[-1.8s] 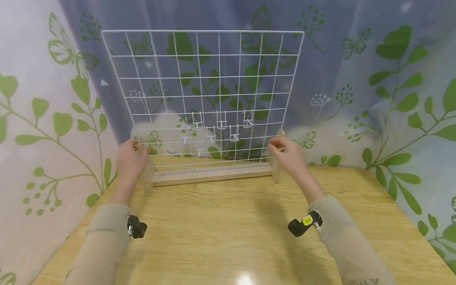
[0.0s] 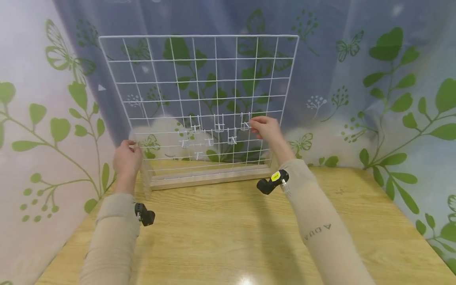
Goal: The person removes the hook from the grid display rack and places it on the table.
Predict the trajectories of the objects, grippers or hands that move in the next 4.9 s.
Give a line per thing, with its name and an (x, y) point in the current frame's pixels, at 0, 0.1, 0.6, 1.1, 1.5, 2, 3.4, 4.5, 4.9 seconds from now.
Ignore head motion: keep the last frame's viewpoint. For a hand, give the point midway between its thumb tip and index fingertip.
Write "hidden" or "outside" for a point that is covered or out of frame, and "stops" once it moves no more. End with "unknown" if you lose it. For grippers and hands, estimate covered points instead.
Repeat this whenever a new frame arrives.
white wire hook: (245, 125) (245, 125) (243, 126) (243, 123) (243, 122) (244, 121) (248, 158) (234, 192) (228, 196)
right hand: (249, 122) (247, 123) (244, 124) (243, 123) (244, 121) (244, 121) (251, 160) (236, 191) (232, 196)

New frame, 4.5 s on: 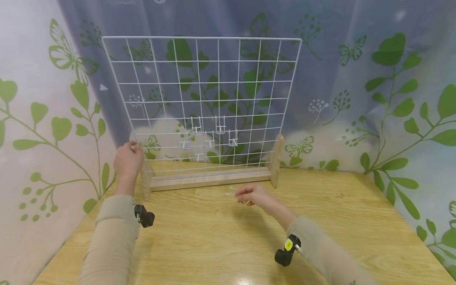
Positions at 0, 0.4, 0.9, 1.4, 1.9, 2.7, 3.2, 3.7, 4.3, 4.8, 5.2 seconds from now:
white wire hook: (234, 194) (228, 198) (229, 203) (227, 211) (230, 211) (233, 214) stops
right hand: (237, 193) (232, 198) (233, 202) (230, 207) (234, 204) (237, 186) (244, 158) (243, 141) (237, 139) (232, 140) (232, 138)

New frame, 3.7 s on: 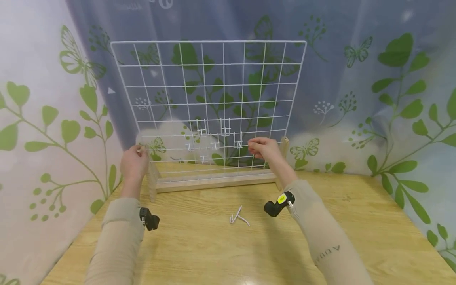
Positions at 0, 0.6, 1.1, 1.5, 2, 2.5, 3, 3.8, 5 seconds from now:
white wire hook: (238, 143) (238, 143) (238, 144) (237, 142) (239, 140) (241, 137) (245, 137) (252, 149) (261, 172)
right hand: (248, 142) (242, 141) (237, 142) (237, 140) (240, 137) (242, 136) (247, 136) (255, 149) (263, 173)

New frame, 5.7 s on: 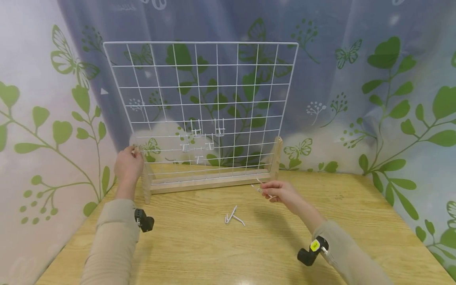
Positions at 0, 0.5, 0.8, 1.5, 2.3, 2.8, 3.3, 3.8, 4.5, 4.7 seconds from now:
white wire hook: (261, 188) (259, 201) (258, 204) (254, 214) (254, 216) stops
right hand: (261, 187) (261, 198) (260, 202) (256, 212) (257, 214) (257, 198) (251, 181) (247, 167) (242, 145) (240, 138)

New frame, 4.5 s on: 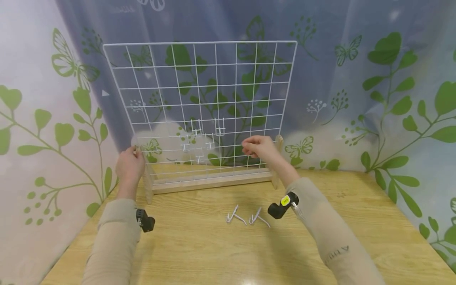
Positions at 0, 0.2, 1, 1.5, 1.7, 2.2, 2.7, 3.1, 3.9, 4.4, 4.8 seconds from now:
white wire hook: (220, 130) (220, 130) (220, 130) (220, 130) (220, 130) (217, 131) (217, 130) (219, 127) (227, 135) (231, 148) (229, 160)
right hand: (242, 144) (240, 138) (229, 127) (224, 128) (221, 128) (218, 129) (217, 129) (220, 127) (229, 136) (232, 149) (231, 161)

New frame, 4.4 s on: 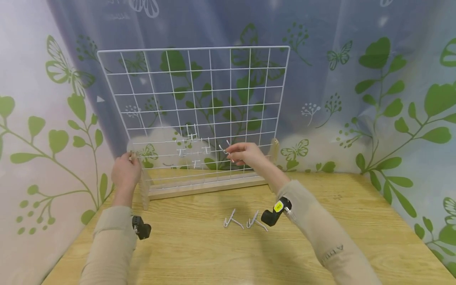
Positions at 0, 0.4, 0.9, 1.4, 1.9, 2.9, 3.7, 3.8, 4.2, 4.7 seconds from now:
white wire hook: (227, 151) (225, 163) (217, 178) (203, 191) (200, 201) (203, 210) (203, 216) stops
right hand: (228, 152) (228, 164) (220, 180) (208, 193) (206, 203) (208, 209) (209, 211) (210, 210) (209, 201) (212, 182)

